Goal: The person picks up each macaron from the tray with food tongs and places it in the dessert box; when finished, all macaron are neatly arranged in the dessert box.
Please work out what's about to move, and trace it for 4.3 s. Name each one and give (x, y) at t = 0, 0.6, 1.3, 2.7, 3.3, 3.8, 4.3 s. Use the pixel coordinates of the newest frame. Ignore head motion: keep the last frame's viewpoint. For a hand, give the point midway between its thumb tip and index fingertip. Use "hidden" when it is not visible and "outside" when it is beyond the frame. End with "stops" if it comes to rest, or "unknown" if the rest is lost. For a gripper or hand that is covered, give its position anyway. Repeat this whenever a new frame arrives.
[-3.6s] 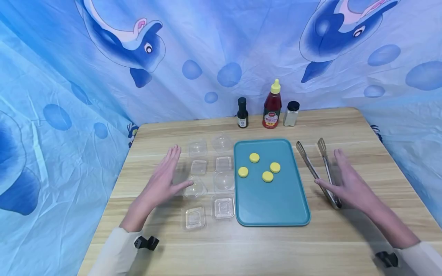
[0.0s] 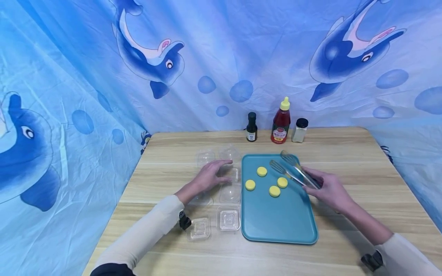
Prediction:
metal food tongs: (299, 174) (287, 181) (284, 180) (255, 173) (251, 172) (251, 172) (256, 171)
yellow macaron: (262, 171) (262, 171) (262, 172) (233, 171) (230, 171) stops
right hand: (302, 179) (287, 183) (285, 183) (255, 177) (249, 174) (247, 174) (255, 173)

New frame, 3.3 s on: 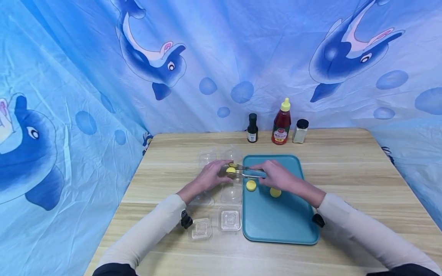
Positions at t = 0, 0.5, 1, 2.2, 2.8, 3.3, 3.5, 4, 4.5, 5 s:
metal food tongs: (252, 172) (252, 172) (256, 171) (306, 186) stops
left hand: (229, 172) (229, 172) (229, 173) (215, 162) (201, 168) (201, 171) (201, 171) (201, 173) stops
right hand: (250, 175) (248, 174) (255, 173) (309, 190) stops

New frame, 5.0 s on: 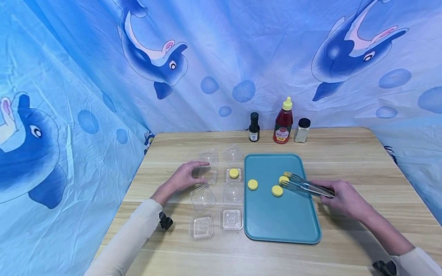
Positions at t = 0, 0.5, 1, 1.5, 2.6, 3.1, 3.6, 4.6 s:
metal food tongs: (310, 187) (300, 179) (269, 168) (241, 168) (228, 170) (229, 171) (233, 162) (275, 165)
yellow macaron: (284, 181) (273, 175) (245, 166) (217, 168) (207, 173) (210, 176) stops
right hand: (314, 192) (303, 183) (270, 171) (239, 171) (223, 173) (222, 173) (229, 165) (274, 167)

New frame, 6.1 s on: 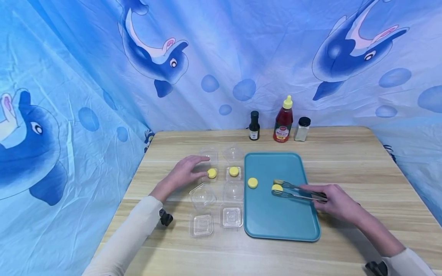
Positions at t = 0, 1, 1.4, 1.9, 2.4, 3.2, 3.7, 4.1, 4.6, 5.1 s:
metal food tongs: (304, 193) (302, 194) (292, 197) (273, 206) (257, 210) (256, 207) (257, 207) (260, 206) (271, 194) (278, 182)
yellow macaron: (277, 189) (273, 191) (264, 195) (245, 208) (230, 215) stops
left hand: (205, 168) (226, 217) stops
right hand: (304, 197) (303, 197) (293, 200) (272, 209) (254, 211) (253, 208) (254, 208) (257, 208) (268, 197) (276, 185)

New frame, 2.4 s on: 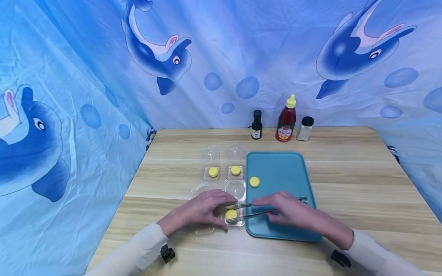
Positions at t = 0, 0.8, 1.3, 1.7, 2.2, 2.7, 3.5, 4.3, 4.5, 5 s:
metal food tongs: (259, 210) (258, 207) (259, 206) (262, 206) (273, 193) (280, 182) stops
right hand: (256, 211) (254, 207) (256, 208) (259, 208) (271, 197) (278, 184) (280, 187) stops

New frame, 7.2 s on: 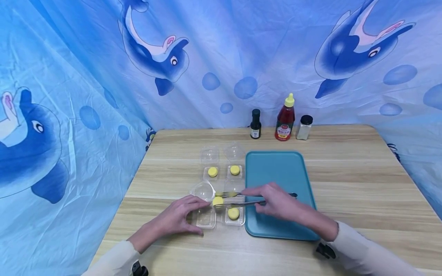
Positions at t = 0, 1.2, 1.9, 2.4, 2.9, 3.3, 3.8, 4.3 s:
metal food tongs: (246, 199) (229, 212) (228, 212) (228, 212) (243, 198) (281, 172) (323, 169) (332, 181)
yellow macaron: (218, 202) (204, 219) stops
right hand: (244, 201) (227, 213) (226, 213) (227, 213) (242, 200) (282, 176) (322, 172) (332, 177)

